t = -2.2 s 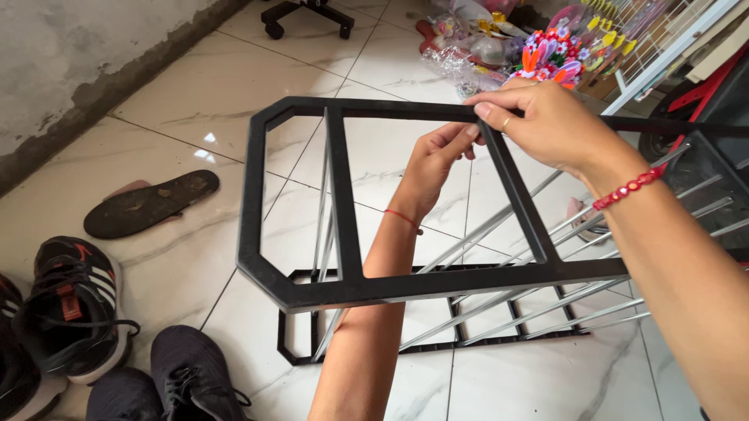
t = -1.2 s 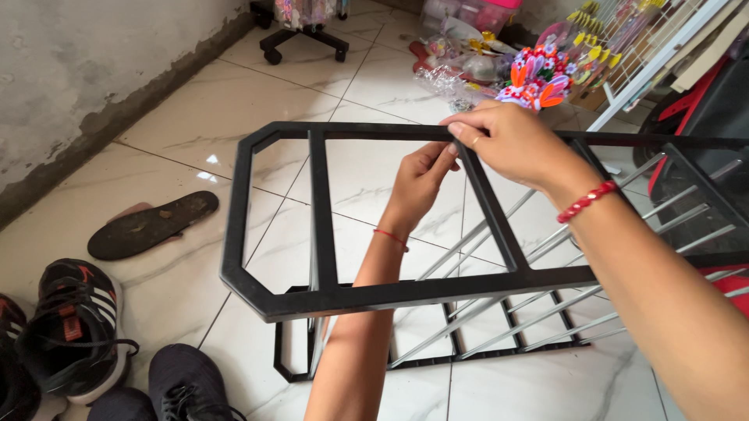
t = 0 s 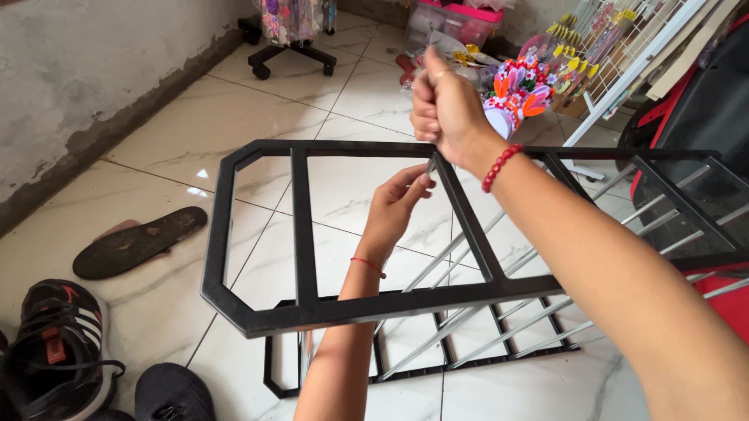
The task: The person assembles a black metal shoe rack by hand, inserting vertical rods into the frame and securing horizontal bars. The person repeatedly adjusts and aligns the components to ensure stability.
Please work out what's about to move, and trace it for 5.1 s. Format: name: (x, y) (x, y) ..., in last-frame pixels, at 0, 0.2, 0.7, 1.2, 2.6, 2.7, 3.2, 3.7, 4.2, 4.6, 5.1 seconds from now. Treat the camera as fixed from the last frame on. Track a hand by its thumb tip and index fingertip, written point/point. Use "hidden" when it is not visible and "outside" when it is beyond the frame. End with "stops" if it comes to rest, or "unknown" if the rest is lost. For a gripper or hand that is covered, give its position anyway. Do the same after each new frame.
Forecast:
black plastic rack side frame: (491, 220) (492, 221) (505, 206) (501, 195) (481, 185) (478, 184) (478, 185) (484, 186) (483, 185) (484, 185) (490, 187)
silver metal rod: (412, 201) (410, 212) (378, 237) stops
silver metal rod: (431, 340) (431, 340) (416, 342) (410, 340) (386, 318) (384, 317) (381, 321) (384, 322) (383, 318) (383, 315) (386, 312)
left hand: (426, 179)/(433, 170) (422, 180)/(424, 169) (439, 291)/(449, 277) (439, 281)/(441, 278) (413, 251)/(419, 258) (410, 251)/(416, 256) (409, 254)/(405, 245) (413, 255)/(407, 249) (413, 251)/(415, 252) (408, 248)/(423, 252) (405, 237)/(420, 248)
right hand: (432, 46)/(430, 95) (436, 101)/(438, 124) (489, 277)/(469, 252) (455, 289)/(439, 250) (421, 258)/(404, 224) (421, 256)/(402, 224) (422, 257)/(403, 223) (423, 256)/(404, 222) stops

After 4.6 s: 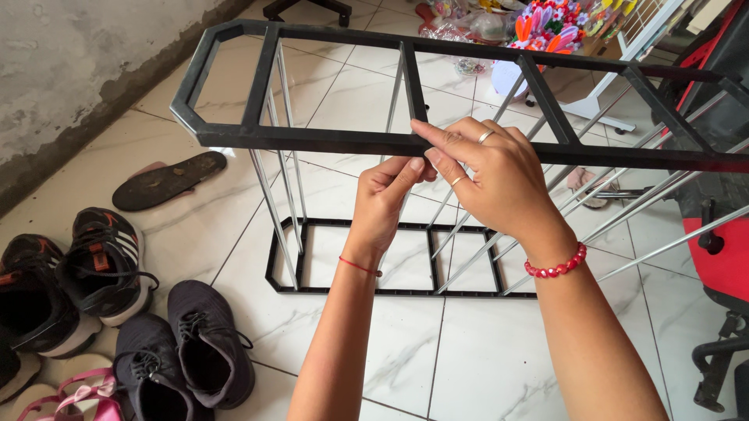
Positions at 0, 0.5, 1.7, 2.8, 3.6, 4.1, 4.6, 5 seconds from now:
left hand: (418, 163)/(432, 169) (415, 155)/(430, 166) (392, 130)/(399, 155) (407, 153)/(411, 139) (428, 109)/(435, 102) (423, 106)/(434, 97) (425, 102)/(432, 93) (430, 110)/(435, 100)
right hand: (432, 156)/(414, 127) (433, 155)/(417, 127) outside/(453, 65) (460, 35)/(453, 59) (423, 96)/(436, 93) (424, 92)/(431, 99) stops

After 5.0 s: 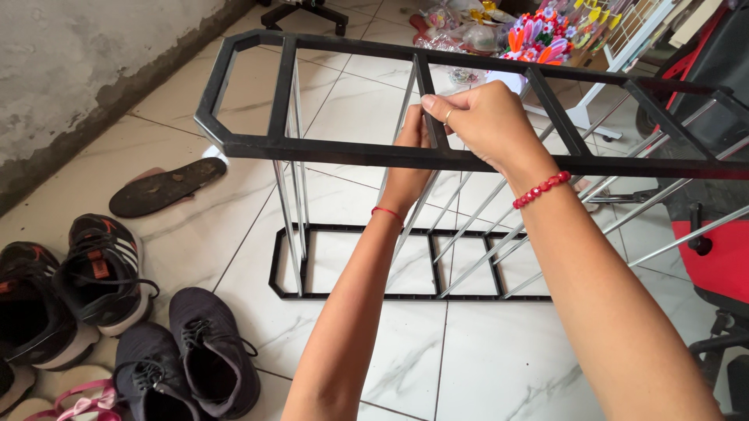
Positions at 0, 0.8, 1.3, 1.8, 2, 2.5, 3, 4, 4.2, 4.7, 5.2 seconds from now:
silver metal rod: (396, 187) (397, 187) (392, 190) (389, 191) (388, 202) (389, 198) (397, 199) (408, 186) (408, 184) (415, 179) (413, 187)
left hand: (431, 124)/(436, 114) (434, 132)/(423, 126) (422, 117)/(422, 113) (394, 187)/(393, 185) (390, 208)/(386, 209) (382, 228)/(382, 225) (383, 231)/(383, 228) (389, 243)/(390, 250) (395, 227)/(391, 241) (395, 232)/(393, 239) (398, 238)/(395, 242)
right hand: (426, 103)/(432, 112) (423, 103)/(430, 110) (436, 97)/(444, 108) (452, 195)/(443, 183) (448, 223)/(449, 213) (384, 211)/(380, 211) (397, 201)/(385, 219) (399, 204)/(388, 225) (396, 205)/(384, 226) (400, 204)/(390, 226) (399, 210)/(396, 233)

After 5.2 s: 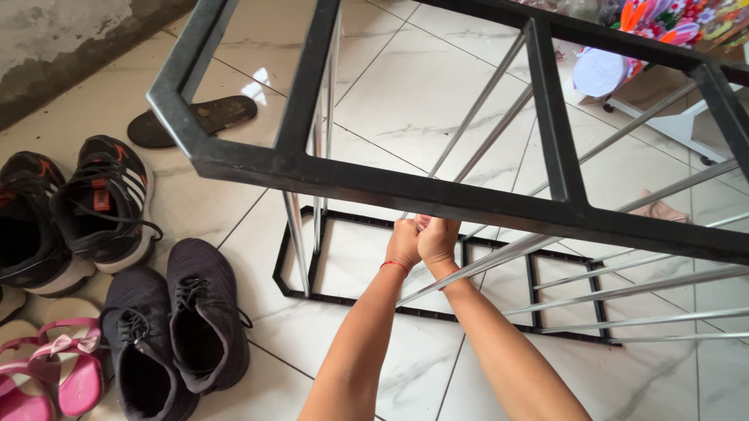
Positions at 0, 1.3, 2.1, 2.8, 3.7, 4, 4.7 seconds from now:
black plastic rack side frame: (620, 123) (620, 123) (651, 127) (654, 130) (671, 139) (683, 133) (688, 149)
silver metal rod: (470, 270) (470, 270) (470, 270) (470, 270) (470, 270) (470, 270) (545, 355)
silver metal rod: (462, 173) (502, 234) (549, 256) (492, 219) (491, 228) (504, 233) (515, 220)
left hand: (431, 226)/(426, 229) (411, 191)/(415, 177) (516, 138)/(568, 92) (536, 149)/(580, 91) (545, 157)/(584, 111) (535, 163)/(583, 105) (566, 254)/(559, 223)
right hand: (441, 198)/(430, 222) (494, 177)/(468, 165) (523, 131)/(513, 100) (470, 180)/(449, 195) (454, 183)/(440, 198) (455, 183)/(441, 191) (471, 201)/(457, 184)

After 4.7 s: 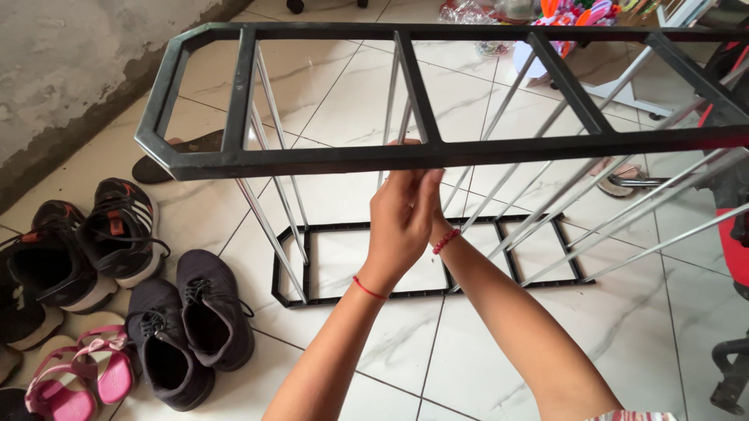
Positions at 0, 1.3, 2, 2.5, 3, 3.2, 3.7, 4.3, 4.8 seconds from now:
black plastic rack side frame: (491, 88) (491, 88) (426, 41) (424, 42) (433, 44) (434, 43) (432, 38) (428, 40) (428, 42)
silver metal rod: (410, 232) (321, 188) (300, 165) (271, 150) stops
silver metal rod: (398, 158) (317, 113) stops
silver metal rod: (527, 222) (527, 222) (527, 222) (527, 222) (409, 178) stops
left hand: (436, 175)/(434, 158) (340, 113)/(337, 86) (326, 101)/(324, 84) (324, 110)/(310, 95) (442, 108)/(438, 99) (444, 106)/(442, 110) (444, 108)/(454, 114) (431, 101)/(442, 110) (435, 99)/(445, 111)
right hand: (400, 166)/(390, 156) (436, 131)/(433, 123) (491, 107)/(488, 90) (476, 105)/(471, 87) (451, 100)/(443, 75) (453, 102)/(444, 78) (449, 100)/(444, 76) (446, 101)/(441, 78) (444, 105)/(448, 86)

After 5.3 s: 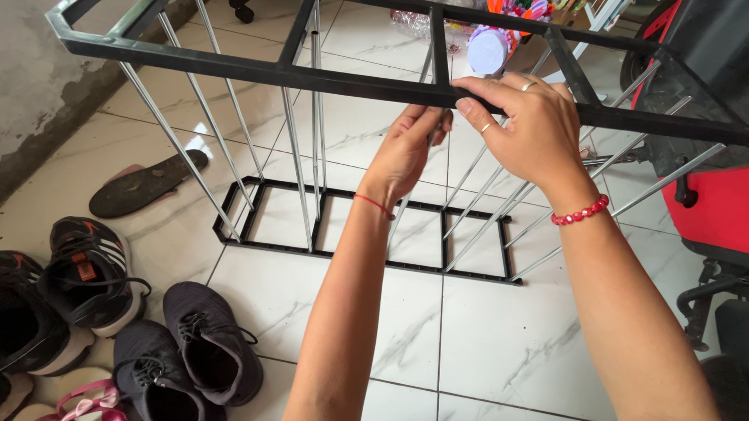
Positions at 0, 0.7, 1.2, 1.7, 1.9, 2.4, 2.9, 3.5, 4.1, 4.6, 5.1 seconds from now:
black plastic rack side frame: (440, 47) (436, 44) (437, 47) (439, 49) (440, 48) (440, 47) (441, 45) (433, 46) (429, 42) (421, 45) (436, 44)
left hand: (437, 107)/(450, 102) (443, 111)/(449, 108) (436, 108)/(449, 105) (424, 109)/(444, 104) (430, 104)/(448, 106) (428, 108)/(445, 112) (429, 112)/(435, 110) (439, 114)/(439, 116) (441, 113)/(441, 114) (435, 117)/(437, 113) (432, 110)/(433, 117)
right hand: (460, 106)/(458, 86) (453, 117)/(443, 76) (453, 116)/(446, 75) (452, 120)/(449, 80) (451, 120)/(448, 80) (452, 118)/(451, 77) (458, 114)/(450, 79) outside outside/(447, 25) outside/(416, 57) (445, 110)/(440, 80)

